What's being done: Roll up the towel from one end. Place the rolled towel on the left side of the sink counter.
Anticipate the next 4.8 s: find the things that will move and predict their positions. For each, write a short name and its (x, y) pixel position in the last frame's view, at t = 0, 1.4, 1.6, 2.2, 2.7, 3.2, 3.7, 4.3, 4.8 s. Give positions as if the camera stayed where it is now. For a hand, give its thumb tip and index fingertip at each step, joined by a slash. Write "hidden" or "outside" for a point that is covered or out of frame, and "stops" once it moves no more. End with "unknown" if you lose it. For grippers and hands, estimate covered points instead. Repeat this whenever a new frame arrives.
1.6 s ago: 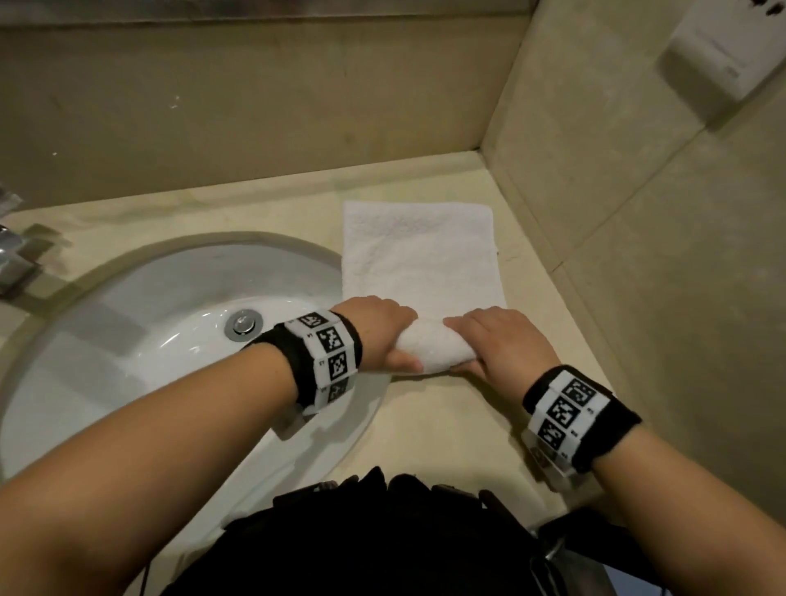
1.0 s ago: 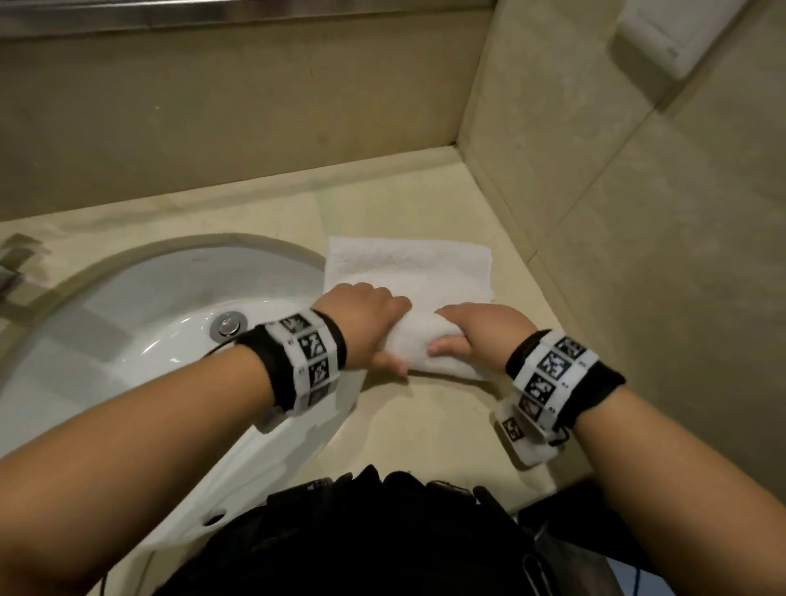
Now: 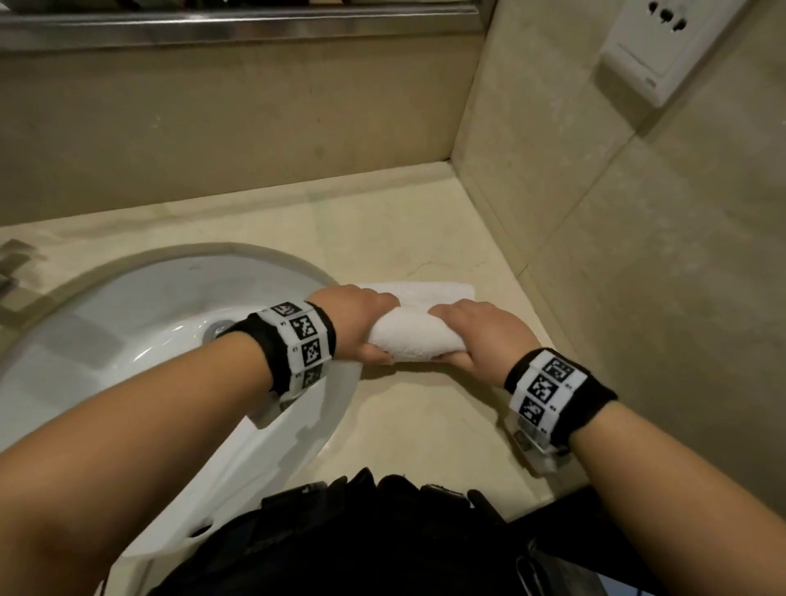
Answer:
white hand towel: (415, 327) (430, 349) (427, 337) (429, 332) (436, 348) (391, 397) (17, 379) outside outside
left hand: (394, 363)/(397, 313) (388, 369)/(411, 284) (390, 344)/(407, 291) (377, 363)/(402, 294) (371, 374)/(395, 300) (334, 460)/(328, 385) outside outside outside
right hand: (429, 359)/(425, 311) (448, 337)/(441, 308) (448, 352)/(449, 285) (465, 364)/(457, 293) (468, 384)/(467, 309) (453, 421)/(434, 360) (91, 406)/(61, 342) outside outside

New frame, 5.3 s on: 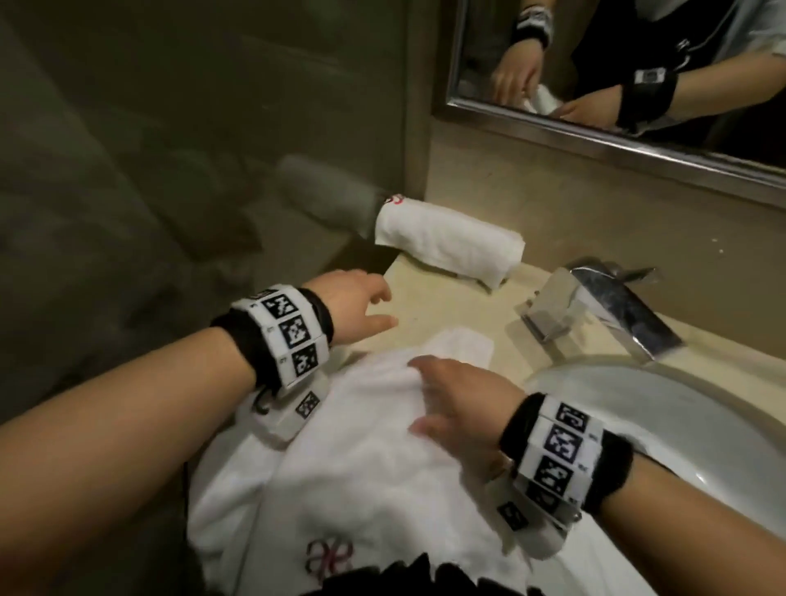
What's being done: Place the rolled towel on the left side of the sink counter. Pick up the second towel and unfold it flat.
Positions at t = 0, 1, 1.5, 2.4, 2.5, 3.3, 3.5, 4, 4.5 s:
white towel with red flower logo: (381, 473) (457, 346) outside outside outside outside outside outside outside
left hand: (399, 319)/(390, 293) outside outside outside outside outside outside outside outside
right hand: (404, 420)/(407, 368) (608, 465)/(622, 377) unknown

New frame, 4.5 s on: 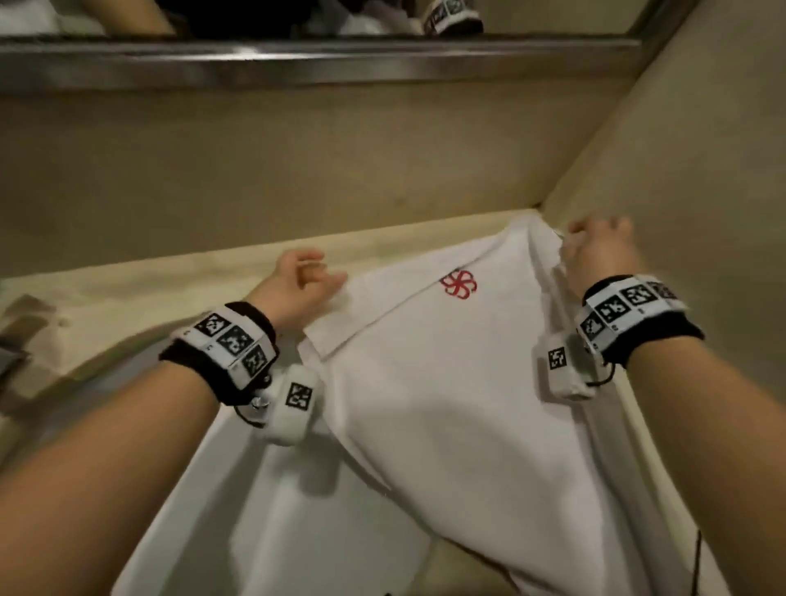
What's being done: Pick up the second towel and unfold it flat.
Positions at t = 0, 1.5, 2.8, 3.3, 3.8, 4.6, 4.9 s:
white towel with red flower logo: (473, 399) (484, 447) outside outside outside outside outside
left hand: (348, 278)/(326, 262) (402, 421)/(406, 411) outside outside outside outside outside
right hand: (569, 247)/(569, 234) (562, 407)/(559, 413) outside outside outside outside outside

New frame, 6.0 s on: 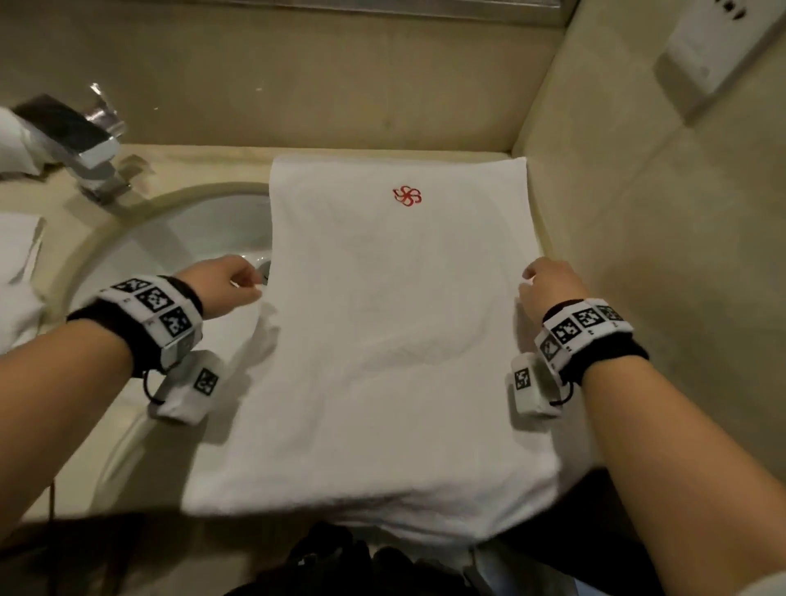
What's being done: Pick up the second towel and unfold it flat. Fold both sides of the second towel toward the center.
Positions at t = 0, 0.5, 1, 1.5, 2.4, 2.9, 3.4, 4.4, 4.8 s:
white towel with red flower logo: (399, 344) (390, 299) (390, 292) (390, 320) (387, 342) (381, 325) (377, 332) (445, 345) (455, 302)
left hand: (260, 291)/(256, 283) (266, 219)/(265, 227) (265, 206)/(261, 213) (267, 291)/(266, 281) (247, 462)/(274, 444) (281, 436)/(307, 417) (300, 409)/(313, 397) (479, 320)/(485, 317) (485, 319)/(497, 315)
right hand: (526, 281)/(526, 273) (524, 231)/(518, 232) (516, 218)/(513, 218) (517, 291)/(516, 284) (419, 447)/(419, 450) (258, 466)/(309, 452) (393, 562)/(384, 559) outside/(623, 594) (584, 491)/(599, 479)

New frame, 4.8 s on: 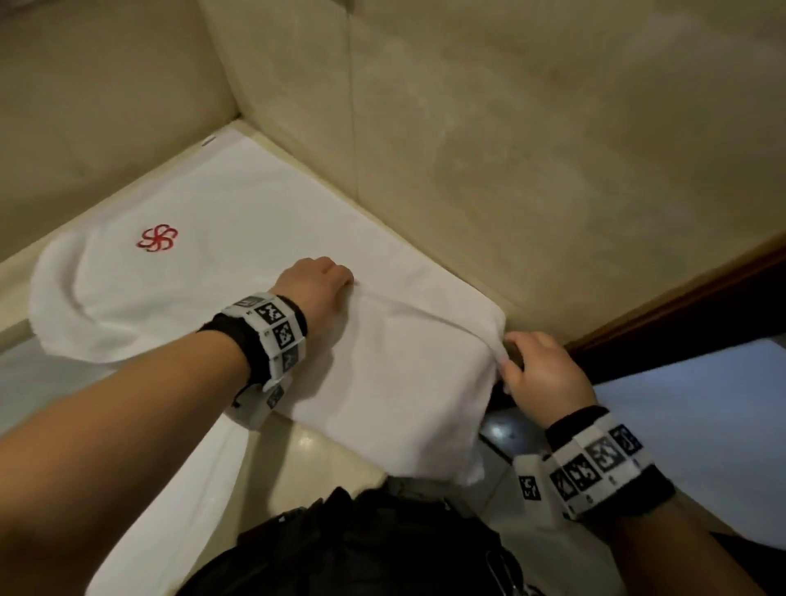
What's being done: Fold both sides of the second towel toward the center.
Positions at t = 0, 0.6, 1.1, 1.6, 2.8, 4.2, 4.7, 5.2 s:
white towel with red flower logo: (307, 295) (276, 287) (219, 273) (297, 272) (286, 263) (306, 282) (307, 301) (328, 300)
left hand: (341, 291)/(349, 278) (90, 299)/(116, 277) outside (151, 233)/(141, 236) (120, 204)/(113, 214) (187, 252)/(174, 263) (244, 292)/(239, 296) (274, 314)/(271, 317)
right hand: (503, 355)/(505, 336) (239, 287)/(232, 266) (120, 195)/(148, 215) (285, 194)/(291, 174) (272, 151)/(263, 153) (335, 202)/(346, 209) (332, 257)/(325, 251) (404, 240)/(387, 241)

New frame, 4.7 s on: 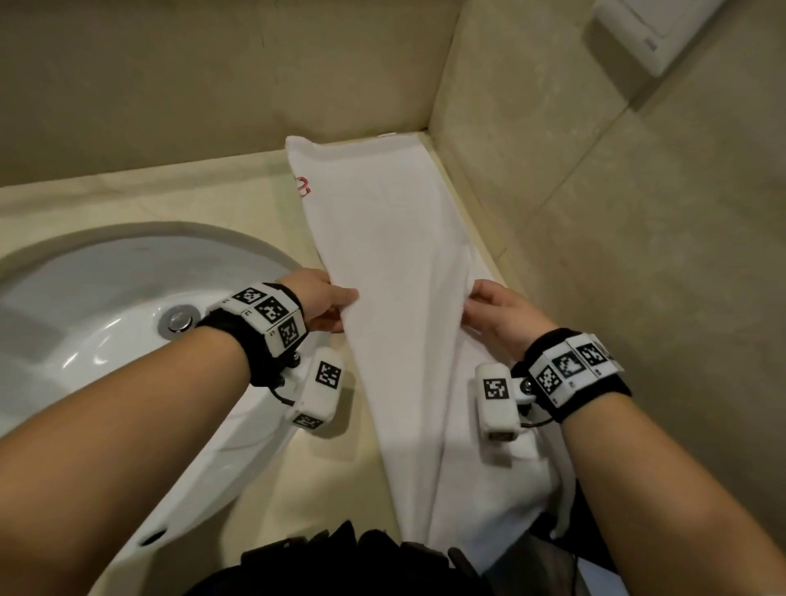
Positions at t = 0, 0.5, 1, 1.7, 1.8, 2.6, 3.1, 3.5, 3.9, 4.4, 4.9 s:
white towel with red flower logo: (405, 332) (422, 339) (399, 354) (416, 378) (420, 381) (418, 384) (412, 355) (425, 382) (433, 388) (439, 420) (440, 430)
left hand: (358, 295)/(353, 297) (374, 331)/(369, 331) (346, 336)/(345, 334) (377, 447)/(378, 442) (376, 449)/(376, 447) (355, 412)/(348, 432) (348, 359)/(346, 375) (347, 442)/(340, 434) outside/(372, 558) outside/(376, 587) (341, 541)/(340, 537)
right hand: (454, 307)/(454, 301) (527, 324)/(506, 314) (467, 355)/(468, 355) (505, 405)/(503, 416) (543, 400)/(531, 407) (505, 390)/(523, 404) (490, 323)/(500, 341) (536, 406)/(536, 391) (535, 492)/(539, 472) (538, 490)/(540, 484) (500, 414)/(490, 393)

